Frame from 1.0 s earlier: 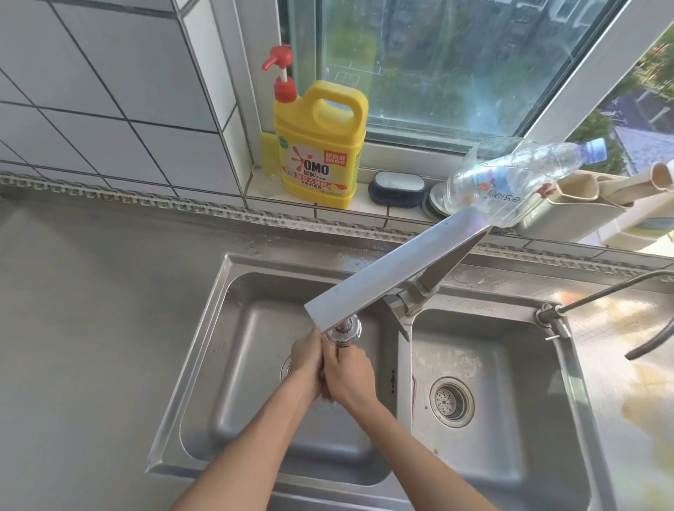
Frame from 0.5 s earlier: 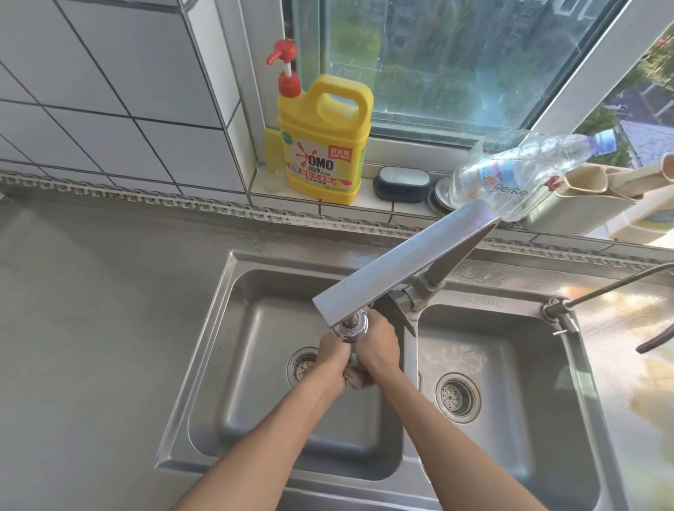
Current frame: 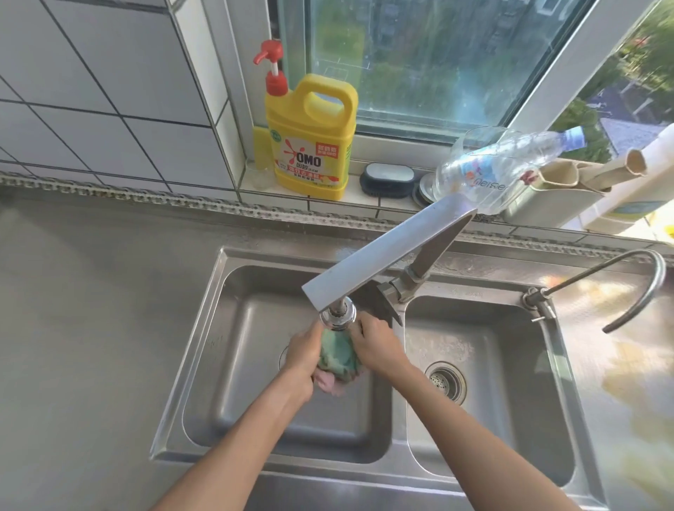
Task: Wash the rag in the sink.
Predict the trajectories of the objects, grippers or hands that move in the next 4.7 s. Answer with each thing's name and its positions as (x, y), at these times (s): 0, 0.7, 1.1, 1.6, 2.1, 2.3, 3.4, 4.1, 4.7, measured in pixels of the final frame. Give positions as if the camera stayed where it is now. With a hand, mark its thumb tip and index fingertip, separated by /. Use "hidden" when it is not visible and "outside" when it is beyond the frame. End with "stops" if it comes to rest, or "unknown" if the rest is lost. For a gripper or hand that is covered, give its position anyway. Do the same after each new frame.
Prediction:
green and pink rag: (336, 360) (298, 383) (308, 380) (309, 388) (284, 397) (285, 379) (291, 361) (249, 410) (277, 370)
left hand: (331, 318)/(341, 344) (284, 335)/(315, 360) (295, 327)/(326, 356) (268, 324)/(277, 343) (290, 327)/(295, 337) (305, 324)/(289, 335) (296, 317)/(297, 338) (225, 317)/(286, 298) (270, 331)/(285, 327)
right hand: (351, 319)/(358, 335) (409, 318)/(419, 324) (332, 343)/(298, 376) (280, 404)/(281, 387) (261, 403)/(263, 402) (273, 414)/(283, 404) (301, 385)/(309, 356) (238, 406)/(212, 428) (275, 385)/(280, 395)

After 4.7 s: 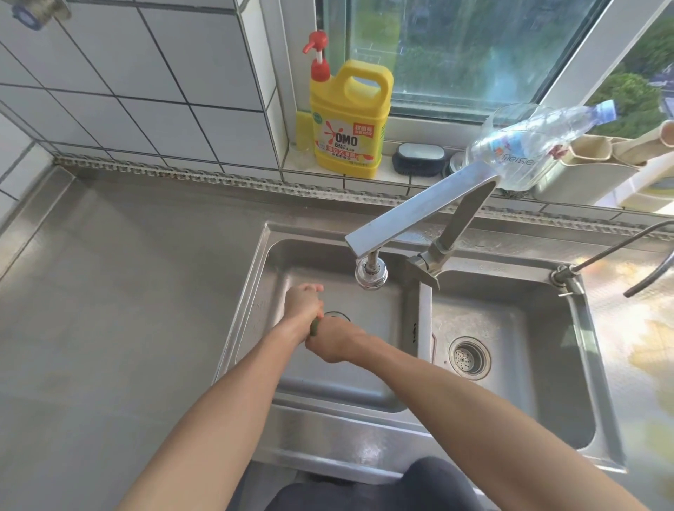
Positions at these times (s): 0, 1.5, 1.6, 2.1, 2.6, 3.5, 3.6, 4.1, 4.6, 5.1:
green and pink rag: (315, 327) (329, 327) (323, 335) (322, 327) (332, 311) (344, 300) (350, 288) (382, 246) (420, 225) (431, 221)
left hand: (308, 294)/(321, 292) (324, 310)/(328, 309) (335, 315)/(319, 317) (312, 324)/(291, 319) (289, 323)/(298, 276) (288, 283)/(266, 291) (272, 263)/(265, 267) (308, 238)/(303, 193) (381, 151)/(390, 131) (431, 209)/(403, 203)
right hand: (314, 337)/(318, 346) (346, 320)/(334, 336) (354, 307)/(341, 319) (373, 305)/(385, 313) (390, 259)/(396, 272) (382, 268)/(392, 284) (398, 259)/(403, 270) (454, 286)/(452, 249) (490, 224)/(479, 232) (475, 178)/(480, 177)

